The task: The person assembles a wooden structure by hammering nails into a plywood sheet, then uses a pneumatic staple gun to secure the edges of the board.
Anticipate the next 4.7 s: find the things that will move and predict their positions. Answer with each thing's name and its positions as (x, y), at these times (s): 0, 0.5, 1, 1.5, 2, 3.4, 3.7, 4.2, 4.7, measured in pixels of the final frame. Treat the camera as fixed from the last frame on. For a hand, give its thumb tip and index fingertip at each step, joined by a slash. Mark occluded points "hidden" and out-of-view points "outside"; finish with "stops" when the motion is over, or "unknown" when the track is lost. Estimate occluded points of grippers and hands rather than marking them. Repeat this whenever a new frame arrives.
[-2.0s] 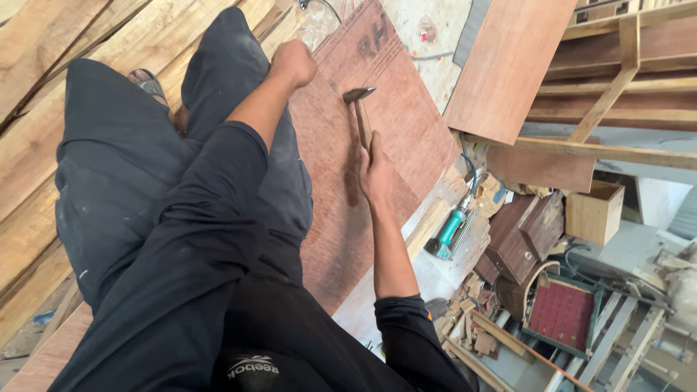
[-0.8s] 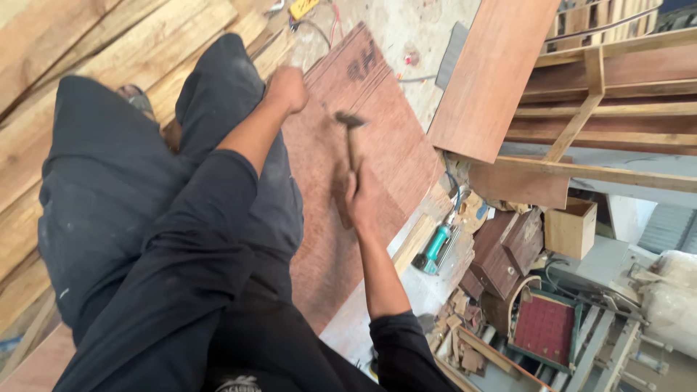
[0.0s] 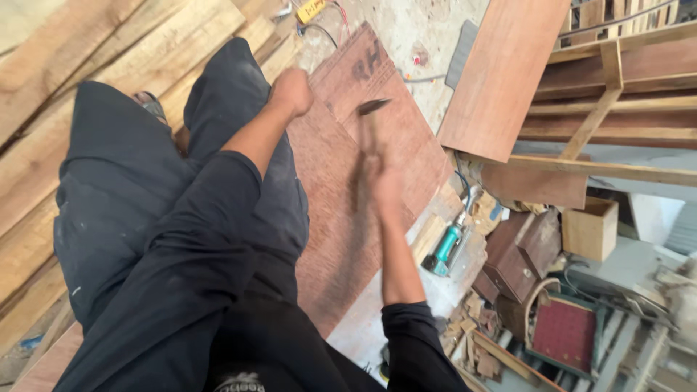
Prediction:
wooden-handled hammer: (371, 137) (370, 147) (351, 118) (341, 118) (357, 114) (335, 125) (411, 105) (347, 107) (327, 112)
left hand: (301, 84)/(302, 80) (300, 86)/(302, 84) (302, 87)/(305, 85) (300, 84)/(301, 83) (300, 86)/(300, 85) (300, 85)/(298, 85) (298, 83)/(298, 83) (307, 81)/(301, 76) (292, 71)/(290, 50)
right hand: (374, 158)/(386, 140) (362, 170)/(375, 152) (351, 136)/(355, 120) (346, 141)/(354, 117) (351, 142)/(363, 121) (351, 145)/(357, 128) (386, 132)/(403, 116) (341, 127)/(351, 112) (332, 133)/(341, 115)

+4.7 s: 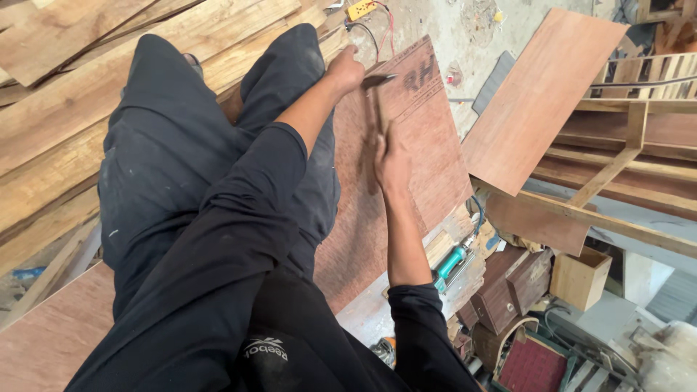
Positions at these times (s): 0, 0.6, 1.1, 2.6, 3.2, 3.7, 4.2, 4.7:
wooden-handled hammer: (380, 113) (387, 111) (350, 140) (407, 119) (345, 248) stops
left hand: (353, 67)/(355, 46) (353, 65)/(355, 47) (357, 33)/(361, 42) (357, 36)/(361, 48) (373, 92)/(361, 84) (369, 92)/(361, 83) (371, 92)/(362, 83) (357, 87)/(356, 80)
right hand: (383, 134)/(395, 118) (382, 138)/(397, 121) (357, 163)/(365, 140) (402, 145)/(421, 131) (373, 262)/(377, 257) (450, 277)/(453, 282) (414, 265)/(434, 273) (411, 262)/(431, 271)

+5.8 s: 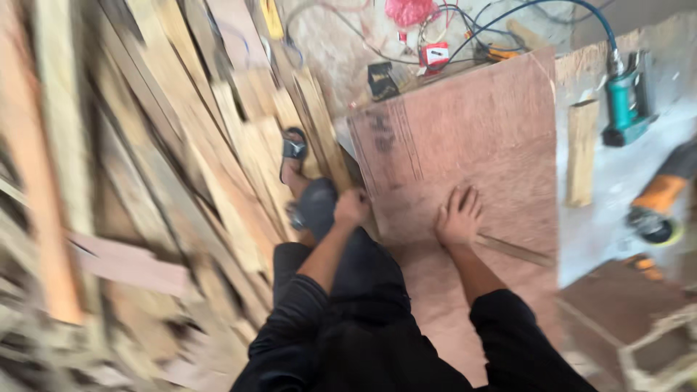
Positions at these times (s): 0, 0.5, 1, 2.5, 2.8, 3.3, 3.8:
reddish plywood sheet marked RH: (479, 180) (479, 180) (479, 180) (479, 180) (479, 180) (479, 180) (467, 189)
left hand: (367, 201)/(368, 199) (349, 93)/(342, 82) (316, 81)/(313, 75) outside (530, 6)/(526, 11) (569, 20)/(549, 37) (514, 46)/(511, 54)
right hand: (442, 208)/(461, 187) (451, 201)/(468, 182) (465, 211)/(483, 199) (361, 115)/(363, 115) (347, 77)/(343, 80) (372, 173)/(360, 172) (386, 205)/(377, 198)

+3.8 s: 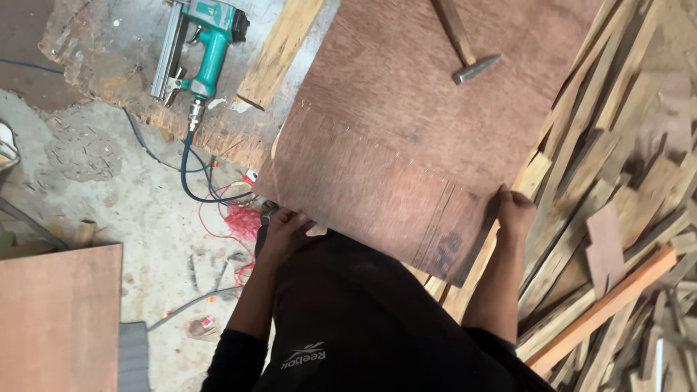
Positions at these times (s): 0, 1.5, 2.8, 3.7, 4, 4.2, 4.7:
teal pneumatic staple gun: (203, 46) (203, 46) (203, 46) (203, 46) (203, 46) (203, 46) (218, 42)
short pale wooden plank: (281, 49) (249, 88) (327, 228) (338, 232) (337, 236) (334, 234) hidden
reddish plywood sheet marked RH: (419, 114) (437, 109) (433, 106) (397, 116) (382, 113) stops
left hand: (299, 213)/(300, 204) (237, 144)/(209, 125) (338, 243)/(319, 212) (334, 208)/(331, 207) (332, 210)/(329, 212) (290, 211)/(286, 208) (217, 70)/(198, 63)
right hand: (506, 186)/(502, 195) (550, 168)/(542, 169) (550, 163)/(539, 169) (450, 161)/(465, 136) (368, 169)/(386, 133) (367, 171)/(383, 133) (294, 167)/(293, 150)

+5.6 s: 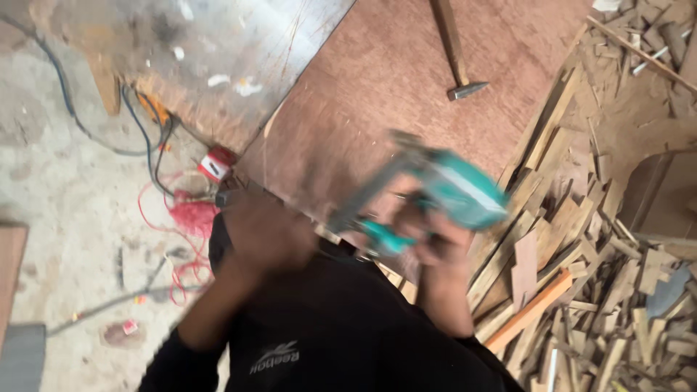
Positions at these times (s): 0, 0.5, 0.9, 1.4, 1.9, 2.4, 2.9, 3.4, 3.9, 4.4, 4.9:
teal pneumatic staple gun: (427, 198) (543, 143) (348, 74) (335, 74) (350, 70) (315, 56) (310, 56) (312, 54) (386, 185) (390, 211) (403, 200)
left hand: (312, 208)/(296, 214) (287, 124)/(270, 114) (281, 117)/(272, 102) (281, 116)/(272, 104) (279, 115)/(269, 106) (281, 117)/(271, 106) (283, 117)/(272, 108) (282, 116)/(272, 105) (300, 69)/(297, 65) (330, 66)/(321, 62) (371, 177)/(353, 162)
right hand: (439, 225)/(427, 203) (507, 147)/(517, 128) (358, 103)/(366, 73) (346, 104)/(354, 80) (357, 97)/(363, 81) (333, 87)/(336, 74) (329, 88)/(332, 76) (333, 89)/(337, 67) (385, 212)/(393, 195) (389, 236)/(392, 208) (405, 205)/(409, 184)

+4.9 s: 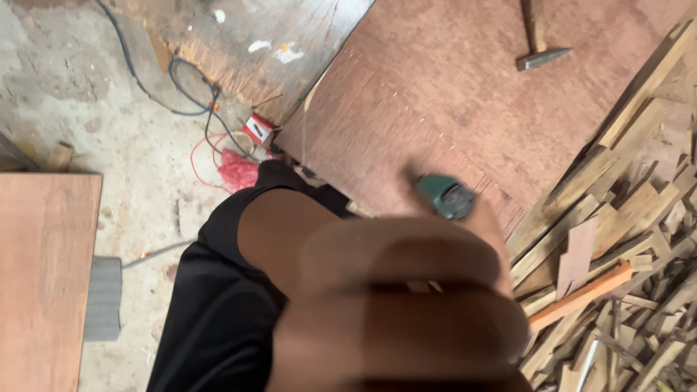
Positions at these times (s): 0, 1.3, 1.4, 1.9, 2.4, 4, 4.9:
teal pneumatic staple gun: (444, 196) (408, 69) (410, 72) (439, 81) (429, 87) (442, 85) (476, 110)
left hand: (411, 172)/(392, 155) (341, 61)/(327, 66) (341, 63)/(326, 69) (339, 61)/(327, 63) stops
right hand: (446, 196)/(453, 172) (395, 92)/(401, 62) (397, 95)/(402, 63) (425, 104)/(430, 70) (416, 109)/(423, 78) (438, 111)/(445, 83) (463, 134)/(473, 98)

